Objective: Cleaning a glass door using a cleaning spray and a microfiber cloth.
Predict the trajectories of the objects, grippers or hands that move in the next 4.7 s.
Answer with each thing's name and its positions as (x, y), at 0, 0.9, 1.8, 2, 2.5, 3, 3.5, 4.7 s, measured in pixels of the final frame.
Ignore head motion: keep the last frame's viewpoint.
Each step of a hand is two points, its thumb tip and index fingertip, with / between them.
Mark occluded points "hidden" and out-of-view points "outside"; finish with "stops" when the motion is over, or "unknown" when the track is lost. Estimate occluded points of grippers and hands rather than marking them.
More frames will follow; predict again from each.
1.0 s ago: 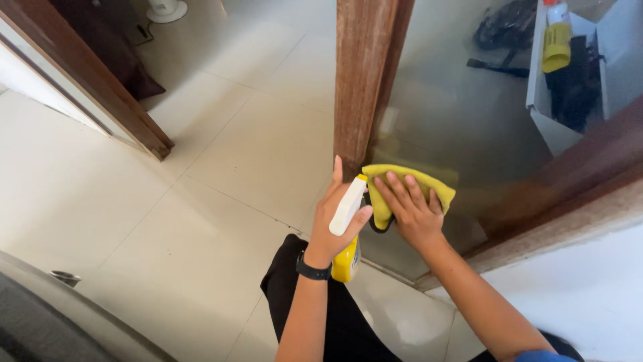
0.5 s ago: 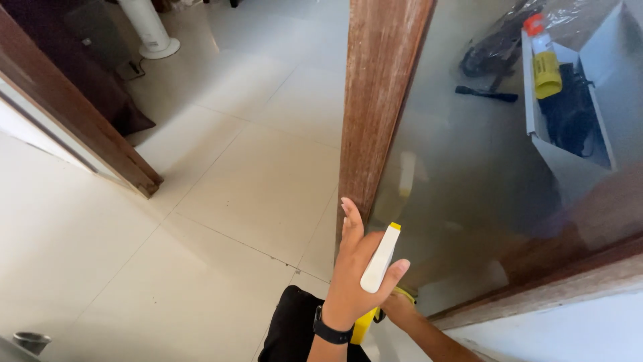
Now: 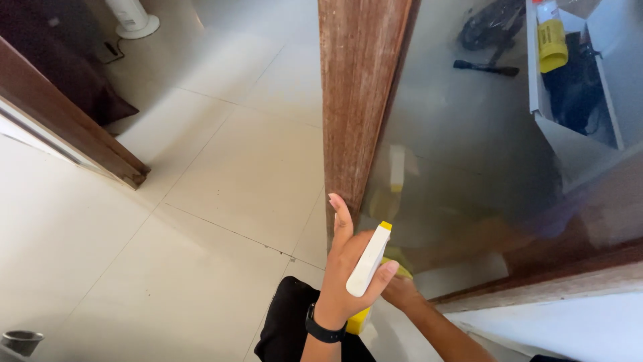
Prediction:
yellow spray bottle with white trigger head: (363, 280) (373, 280) (385, 278) (384, 281) (378, 278) (375, 281) (370, 289) (363, 296)
yellow and gray microfiber cloth: (395, 269) (397, 285) (443, 271) (404, 290) (470, 260) (434, 275) (552, 219) (444, 228)
left hand: (391, 263)/(382, 236) (395, 257)/(386, 239) (403, 260)/(392, 242) (400, 261)/(391, 243) (399, 258)/(390, 241) (397, 263)/(390, 245) (388, 268)/(382, 249) (389, 274)/(382, 252)
right hand: (377, 280)/(371, 266) (406, 287)/(387, 274) (430, 270)/(423, 254) (408, 298)/(393, 279) (448, 253)/(454, 239) (430, 274)/(431, 261) (494, 212)/(566, 196) (445, 228)/(419, 204)

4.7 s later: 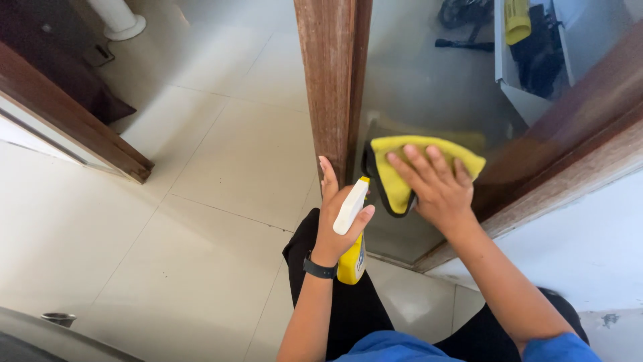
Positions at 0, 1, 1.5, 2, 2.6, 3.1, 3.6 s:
yellow spray bottle with white trigger head: (351, 229) (350, 247) (352, 244) (398, 233) (454, 223) (440, 218) (452, 220)
yellow and gray microfiber cloth: (418, 169) (467, 99) (381, 239) (408, 243) (513, 224) (513, 230) (548, 215)
left hand: (371, 208)/(365, 193) (379, 228)/(367, 203) (381, 227)/(372, 203) (426, 237)/(421, 205) (486, 220)/(487, 194) (460, 221)/(472, 197) (473, 229)/(482, 205)
right hand: (419, 170)/(396, 150) (429, 122)/(423, 86) (376, 249)/(366, 241) (419, 250)/(412, 235) (527, 226)/(525, 210) (529, 230)/(529, 210) (562, 212)/(551, 195)

